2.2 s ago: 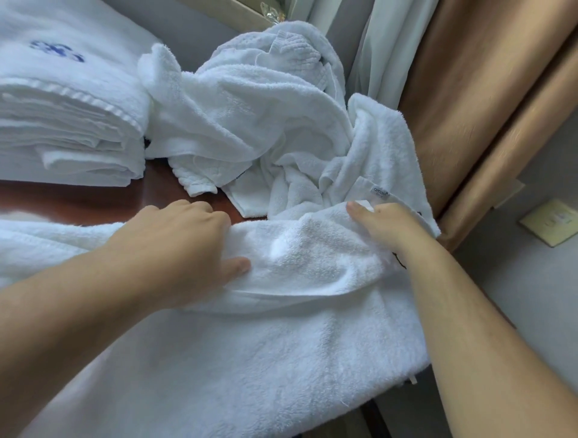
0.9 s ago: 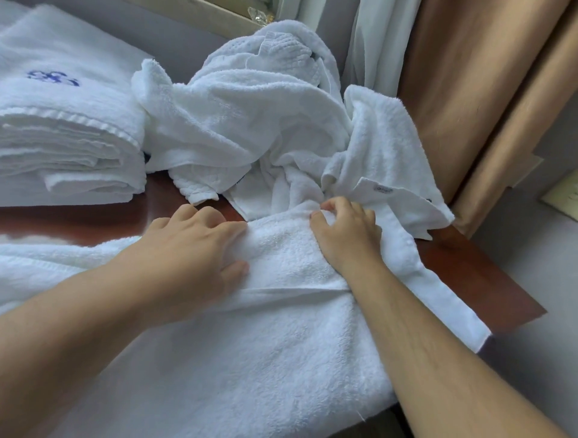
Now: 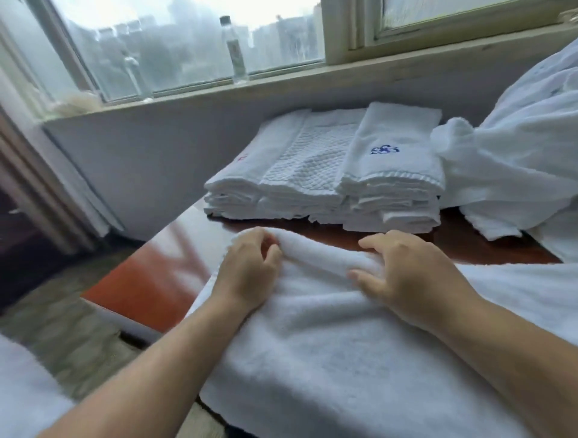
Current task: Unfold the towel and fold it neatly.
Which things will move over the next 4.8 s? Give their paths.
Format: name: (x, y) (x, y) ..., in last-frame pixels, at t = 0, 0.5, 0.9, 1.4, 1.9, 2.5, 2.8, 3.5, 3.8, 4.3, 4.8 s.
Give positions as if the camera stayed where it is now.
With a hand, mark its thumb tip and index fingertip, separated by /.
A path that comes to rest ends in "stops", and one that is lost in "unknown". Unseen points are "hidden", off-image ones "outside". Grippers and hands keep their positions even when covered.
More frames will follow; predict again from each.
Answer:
white towel with purple flower logo: (397, 348) (397, 348) (404, 359) (405, 371) (413, 367) (419, 329) (435, 354) (433, 358) (430, 350) (451, 356) (400, 349)
left hand: (272, 247)/(275, 246) (259, 209)/(265, 212) (211, 268)/(222, 234) (179, 317)/(223, 271) (280, 295)/(271, 261) (281, 249)/(289, 242) (289, 292)/(286, 259) (285, 289)/(282, 284) (279, 289)/(292, 258) (299, 303)/(304, 259) outside
right hand: (345, 269)/(356, 238) (374, 264)/(364, 260) (332, 322)/(339, 322) (327, 349)/(332, 351) (339, 310)/(335, 264) (343, 273)/(354, 262) (366, 309)/(366, 288) (408, 321)/(429, 323) (413, 278)/(403, 282) (420, 288)/(408, 274) outside

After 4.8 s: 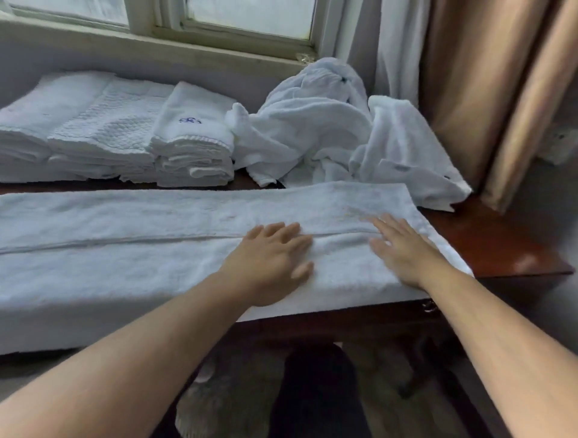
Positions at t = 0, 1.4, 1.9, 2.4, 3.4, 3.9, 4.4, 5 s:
white towel with purple flower logo: (203, 253) (240, 226) (259, 231) (244, 229) (219, 220) (216, 224) (216, 226) (225, 227)
left hand: (313, 263)/(312, 233) (279, 202)/(282, 177) (285, 204)/(273, 211) (271, 205)/(270, 193) outside (16, 194)/outside outside (78, 225)/(71, 200)
right hand: (370, 239)/(372, 217) (417, 197)/(415, 202) (379, 187)/(383, 197) (356, 188)/(361, 184) (168, 200)/(182, 201) (164, 193)/(179, 197) (172, 194)/(182, 195) (155, 224)/(155, 199)

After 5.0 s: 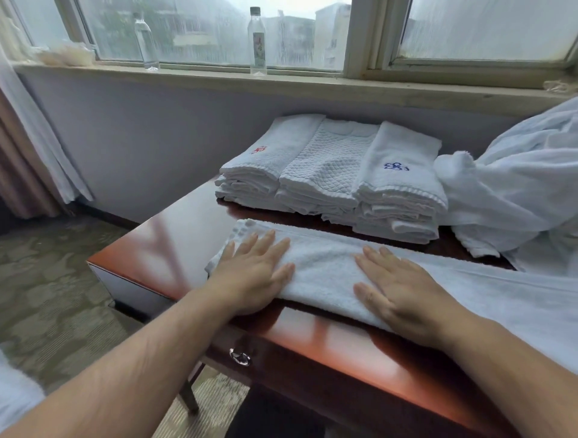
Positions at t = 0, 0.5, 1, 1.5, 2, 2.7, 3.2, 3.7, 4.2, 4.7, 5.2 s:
white towel with purple flower logo: (411, 289) (411, 289) (418, 294) (437, 303) (446, 311) (410, 291) (335, 263) (313, 264) (317, 275) (317, 275) (326, 303)
left hand: (291, 263)/(287, 235) (472, 303)/(455, 266) (533, 271)/(520, 272) outside outside (347, 252)/(343, 253) (252, 211)/(250, 217) (218, 228)/(205, 233) (270, 214)/(281, 206) (300, 244)/(302, 227) (308, 274)/(302, 246)
right hand: (357, 283)/(355, 249) (554, 334)/(542, 295) outside outside outside (367, 304)/(364, 293) (321, 284)/(324, 276) (288, 285)/(297, 284) (329, 239)/(326, 242) (338, 265)/(343, 249) (437, 283)/(458, 283)

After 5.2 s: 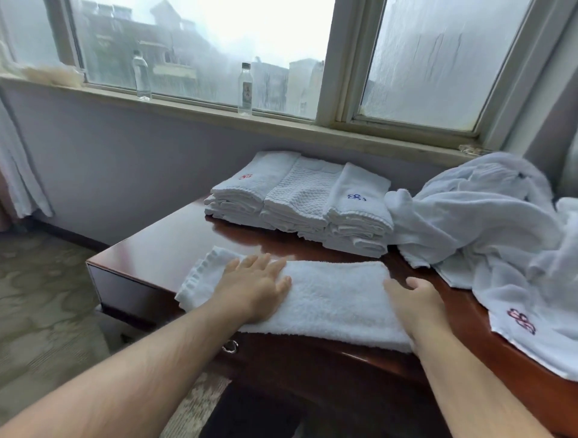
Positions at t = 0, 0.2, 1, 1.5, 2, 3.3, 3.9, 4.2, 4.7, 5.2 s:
white towel with purple flower logo: (303, 298) (300, 301) (312, 299) (317, 256) (319, 157) (307, 187) (308, 184) (307, 179) stops
left hand: (289, 274)/(283, 255) (290, 279)/(284, 258) (300, 276)/(289, 255) (301, 257)/(284, 258) (300, 149)/(292, 162) (300, 181)/(290, 174) (300, 181)/(289, 176) (292, 185)/(283, 177) (329, 213)/(322, 203) (451, 280)/(450, 263)
right hand: (384, 279)/(400, 283) (403, 275)/(373, 305) (348, 275)/(355, 268) (350, 225)/(353, 210) (338, 133)/(342, 125) (324, 172)/(325, 167) (324, 173)/(326, 172) (324, 184)/(327, 188) (378, 220)/(378, 227) (499, 287)/(492, 295)

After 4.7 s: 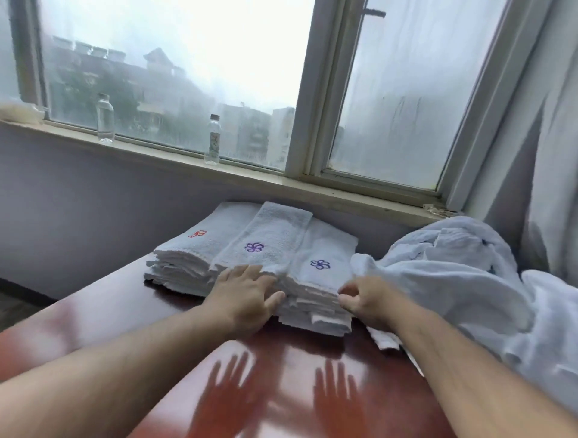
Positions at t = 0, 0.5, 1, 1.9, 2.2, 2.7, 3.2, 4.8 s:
white towel with red flower logo: (551, 339) (551, 339) (551, 339) (515, 354) (502, 354) (493, 361) (490, 363) (444, 350)
left hand: (283, 291)/(278, 274) (424, 375)/(421, 349) (440, 366)/(432, 358) (438, 324)/(458, 354) (452, 347)/(457, 363) (461, 352)/(460, 344) (458, 350)/(459, 338) unknown
right hand: (340, 297)/(341, 304) (478, 381)/(471, 392) (521, 357)/(518, 355) (476, 356)/(447, 371) (500, 359)/(492, 384) (530, 359)/(543, 374) (549, 345)/(548, 344) (536, 354)/(532, 349)

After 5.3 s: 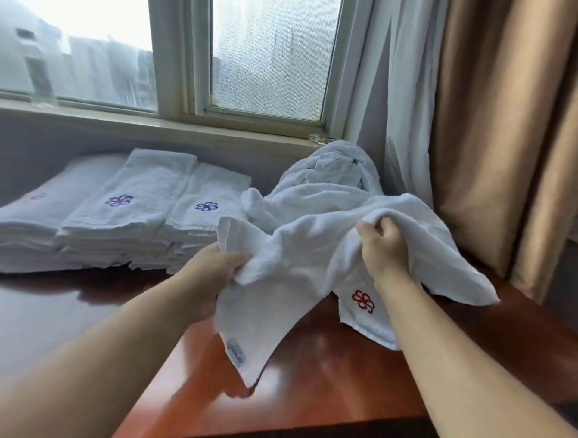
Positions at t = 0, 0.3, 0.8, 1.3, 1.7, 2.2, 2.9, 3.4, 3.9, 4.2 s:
white towel with red flower logo: (334, 253) (313, 284) (309, 290) (240, 336) (233, 356) (251, 344) (253, 362) (224, 367) (185, 370) (199, 364)
left hand: (254, 263)/(264, 256) (207, 259)/(181, 226) (294, 311)/(289, 287) (237, 310)/(226, 291) (221, 318)/(224, 265) (239, 329)/(247, 281) (234, 323)/(245, 281) (182, 304)/(174, 301) (100, 312)/(99, 290) (104, 306)/(106, 287)
right hand: (361, 223)/(359, 229) (315, 277)/(309, 295) (355, 299)/(363, 302) (289, 311)/(300, 340) (286, 349)/(269, 321) (335, 284)/(358, 248) (339, 277)/(347, 264) (267, 283)/(277, 281) (186, 313)/(191, 302) (209, 312)/(222, 306)

